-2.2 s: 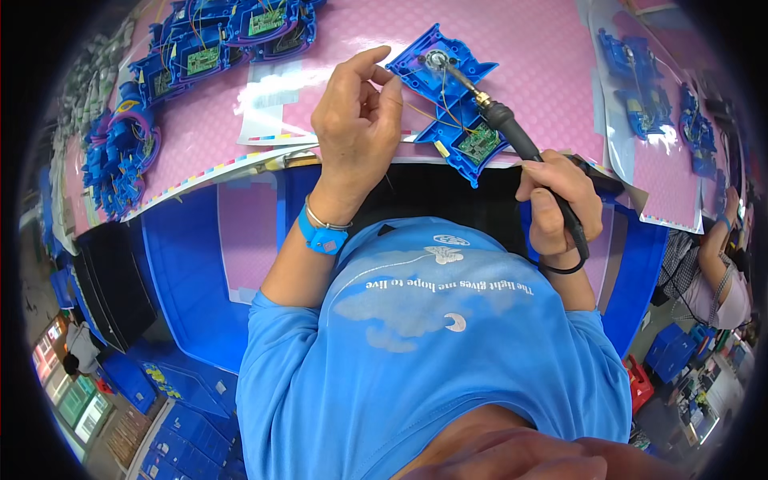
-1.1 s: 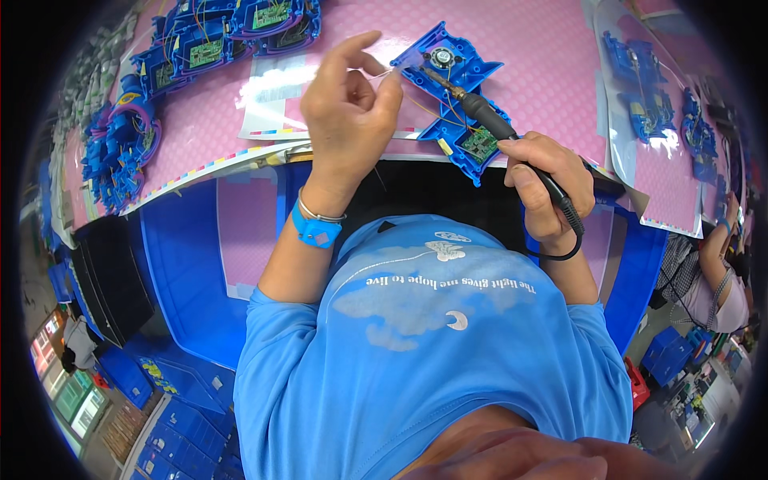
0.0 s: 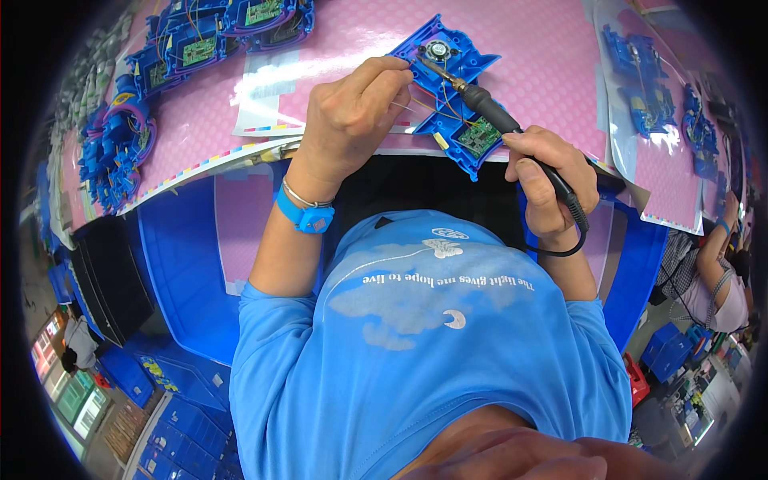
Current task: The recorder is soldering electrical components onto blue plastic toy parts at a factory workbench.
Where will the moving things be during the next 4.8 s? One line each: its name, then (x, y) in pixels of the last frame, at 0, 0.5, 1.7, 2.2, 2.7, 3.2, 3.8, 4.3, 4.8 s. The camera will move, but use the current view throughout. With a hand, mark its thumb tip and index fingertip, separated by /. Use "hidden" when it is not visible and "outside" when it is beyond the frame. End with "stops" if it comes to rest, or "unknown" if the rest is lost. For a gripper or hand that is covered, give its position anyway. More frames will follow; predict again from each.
black soldering iron: (492, 112) (495, 113) (512, 118) (506, 115) (517, 115) (561, 116) (591, 122) (596, 94) (569, 91)
thin solder wire: (401, 106) (401, 105) hidden (419, 111) (420, 112) hidden hidden hidden hidden
blue toy shell with speaker and circuit board: (451, 97) (451, 97) (450, 98) (450, 97) (451, 97) (457, 98) outside outside outside
blue toy shell with purple ring: (130, 120) (130, 120) (130, 120) (130, 120) (130, 120) (130, 120) (130, 120) (130, 120) (147, 101)
left hand: (406, 88)/(406, 78) (406, 89)/(405, 81) (420, 105)/(432, 92) (420, 96)/(430, 78) (419, 99)/(427, 81) (427, 137)/(436, 112) outside (166, 152)/(122, 172) (142, 129)/(118, 122)
right hand: (519, 164)/(509, 138) (520, 168)/(511, 140) (540, 172)/(533, 144) (535, 168)/(525, 136) (545, 171)/(536, 144) (579, 174)/(576, 144) (614, 179)/(607, 148) (617, 155)/(611, 126) (596, 146)/(587, 114)

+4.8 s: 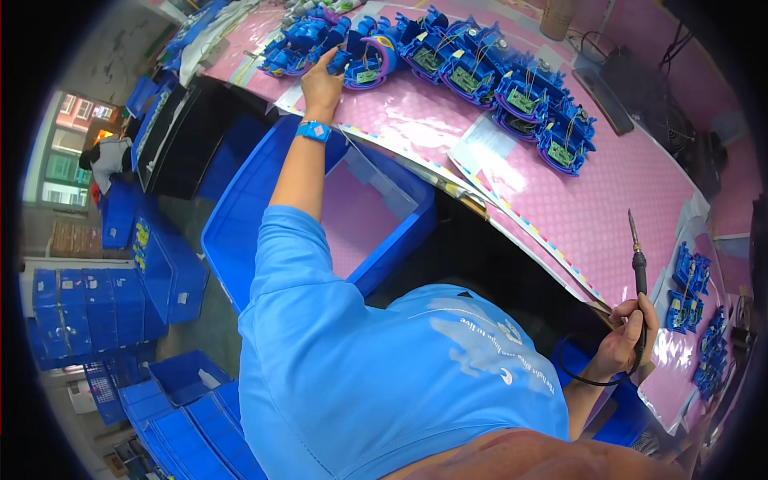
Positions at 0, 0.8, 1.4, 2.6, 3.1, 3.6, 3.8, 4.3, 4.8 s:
black soldering iron: (640, 274) (603, 204) (511, 81) (617, 209) (640, 229) (674, 228) (668, 222) (584, 164) (589, 225)
blue toy shell with speaker and circuit board: (679, 288) (679, 288) (679, 288) (679, 288) (679, 288) (675, 283) (663, 275) (594, 219) (607, 225)
blue toy shell with speaker and circuit board: (696, 293) (696, 293) (696, 293) (696, 293) (696, 293) (696, 293) (691, 280) (642, 218) (628, 209)
blue toy shell with speaker and circuit board: hidden hidden hidden hidden (688, 334) (680, 324) (673, 311) (627, 252) (647, 267)
blue toy shell with speaker and circuit board: hidden hidden hidden hidden (700, 360) (693, 346) (688, 338) (658, 284) (667, 295)
blue toy shell with speaker and circuit board: hidden hidden hidden hidden (710, 308) (710, 308) (700, 279) (657, 214) (664, 218)
blue toy shell with purple ring: (367, 59) (404, 31) (412, 13) stops
left hand: (343, 73)/(334, 47) (406, 85)/(399, 43) (460, 71)/(469, 37) (588, 253)/(591, 242) (626, 278)/(632, 263) (667, 270)/(668, 253) (658, 263)/(656, 254) (582, 216)/(581, 209) (562, 285)/(586, 234)
right hand: (638, 315)/(642, 292) (578, 241)/(583, 228) (527, 114)/(514, 104) (588, 255)/(605, 221) (721, 345)/(724, 355) (724, 326)/(718, 333) (719, 312)/(719, 318) (691, 262)/(704, 266) (562, 282)/(578, 251)

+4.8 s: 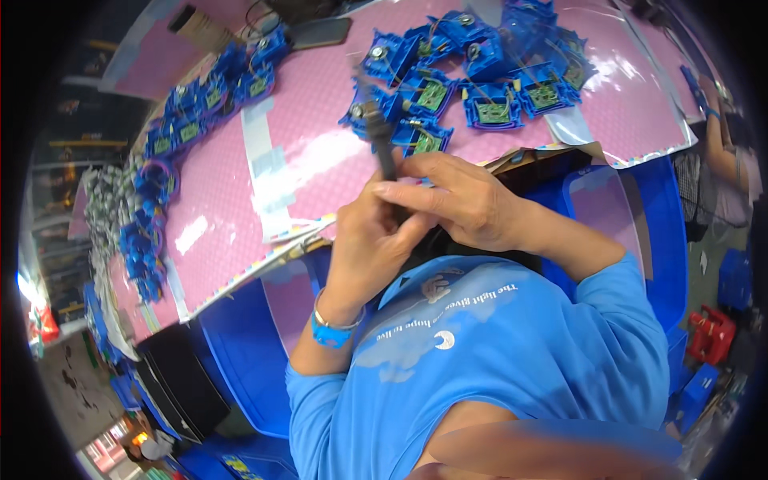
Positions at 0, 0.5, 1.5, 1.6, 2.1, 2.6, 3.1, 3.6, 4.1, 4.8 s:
black soldering iron: (383, 150) (468, 111) (410, 130) (381, 139) (382, 121) (413, 169) (410, 178) (404, 175) (415, 170) (390, 174)
thin solder wire: hidden hidden hidden (354, 205) (368, 198) (326, 192) (332, 195) (333, 196) (332, 196) (328, 200)
blue toy shell with speaker and circuit board: (398, 124) (394, 132) (369, 178) stops
left hand: (428, 210)/(396, 153) (378, 159)/(370, 141) (316, 213)/(318, 179) (334, 209)/(327, 171) (363, 216)/(364, 194) (328, 211)/(326, 216) (335, 217)/(333, 221) stops
right hand: (427, 208)/(389, 188) (450, 166)/(454, 138) (416, 185)/(404, 167) (395, 199)/(379, 175) (383, 183)/(377, 164) (445, 198)/(428, 180) (443, 199)/(426, 183) (438, 199)/(419, 181) (449, 203)/(435, 184) (422, 187)/(405, 171)

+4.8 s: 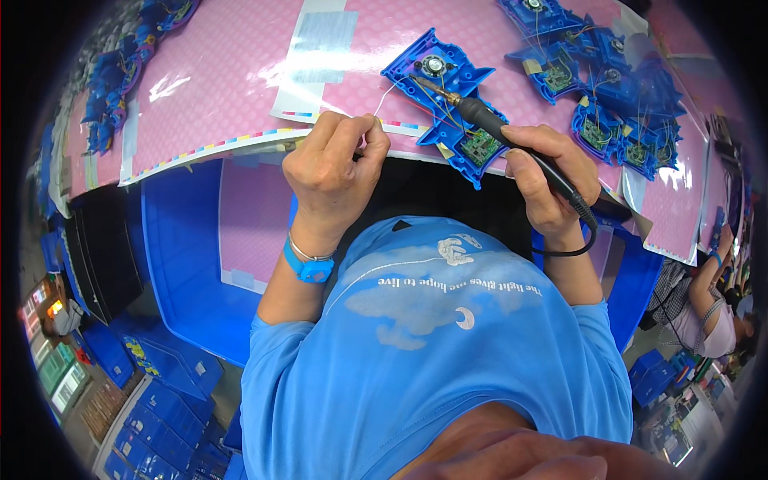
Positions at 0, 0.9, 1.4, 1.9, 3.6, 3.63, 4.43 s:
black soldering iron: (488, 121) (496, 119) (494, 116) (492, 118) (509, 122) (509, 122) (540, 124)
thin solder wire: (382, 101) (429, 115) (421, 111) (420, 105) (433, 108) stops
left hand: (371, 125)/(372, 125) (391, 118)/(411, 105) (398, 110)/(406, 94) (399, 108)/(406, 93) (417, 106)/(427, 91) stops
right hand: (514, 156)/(509, 130) (526, 151)/(520, 125) (521, 148)/(517, 123) (521, 149)/(515, 123) (537, 156)/(534, 131) (534, 156)/(532, 132) (568, 168)/(566, 135)

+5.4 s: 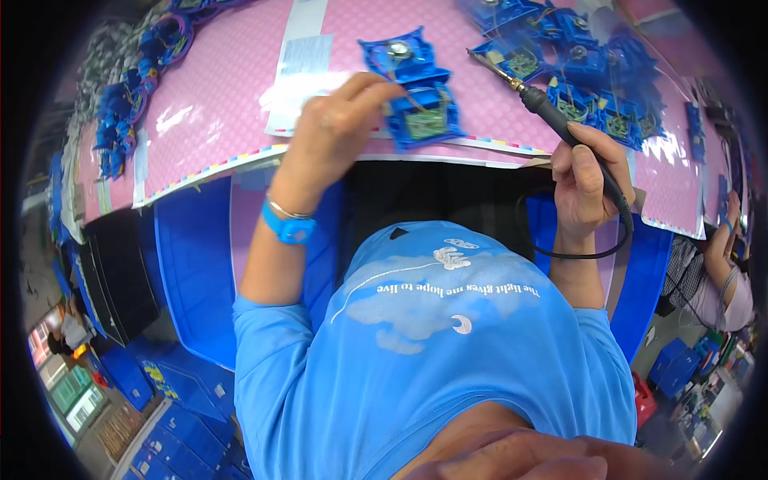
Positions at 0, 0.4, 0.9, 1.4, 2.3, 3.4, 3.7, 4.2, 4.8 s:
black soldering iron: (551, 114) (574, 121) (607, 118) (514, 95) (510, 63) (493, 129) (497, 130) (483, 120) (480, 118)
thin solder wire: hidden hidden hidden hidden (399, 109) (398, 98) (402, 95) (391, 94) (391, 96)
blue toy shell with speaker and circuit board: (413, 90) (213, 80) stops
blue toy shell with speaker and circuit board: (511, 40) (511, 40) (503, 33) (453, 91) (447, 109) stops
left hand: (374, 107)/(395, 90) (183, 96)/(188, 75) (477, 48)/(499, 38) (414, 138)/(434, 107) (407, 135)/(405, 111) (393, 112)/(390, 105) (394, 110)/(392, 103) (381, 109)/(380, 103) (384, 103)/(385, 90)
right hand: (581, 152)/(574, 119) (597, 154)/(593, 127) (629, 153)/(624, 129) (495, 158)/(504, 114) (480, 124)/(494, 79) (515, 175)/(504, 147) (519, 177)/(511, 149) (511, 161)/(501, 138) (506, 156)/(497, 133)

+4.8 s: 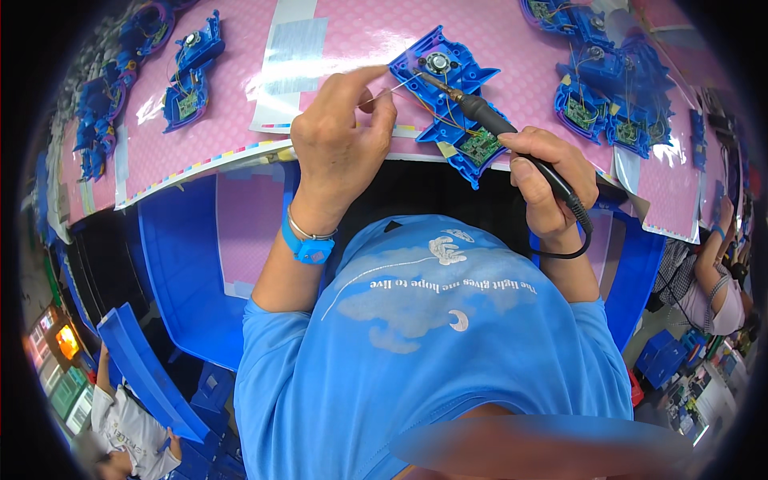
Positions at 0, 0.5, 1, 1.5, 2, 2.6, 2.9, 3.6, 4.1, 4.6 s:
black soldering iron: (491, 120) (493, 118) (494, 117) (497, 117) (501, 120) (518, 126) (516, 126) (511, 125) (518, 124) (536, 121)
thin solder wire: (391, 89) (402, 123) (409, 116) (410, 115) (406, 115) (424, 128) (437, 117) (434, 113) (433, 112) (424, 142)
left hand: (383, 96)/(385, 82) (395, 111)/(408, 94) (403, 103)/(411, 89) (401, 103)/(409, 90) (397, 102)/(407, 89) (404, 116)/(420, 103) (416, 109)/(428, 95) (417, 105)/(429, 91) (420, 104)/(429, 90) (420, 148)/(438, 126)
right hand: (517, 163)/(508, 137) (524, 164)/(512, 133) (524, 162)/(515, 131) (526, 165)/(517, 134) (527, 167)/(522, 144) (544, 180)/(538, 149) (544, 179)/(537, 148) (539, 172)/(531, 140) (543, 176)/(538, 149) (560, 172)/(553, 144)

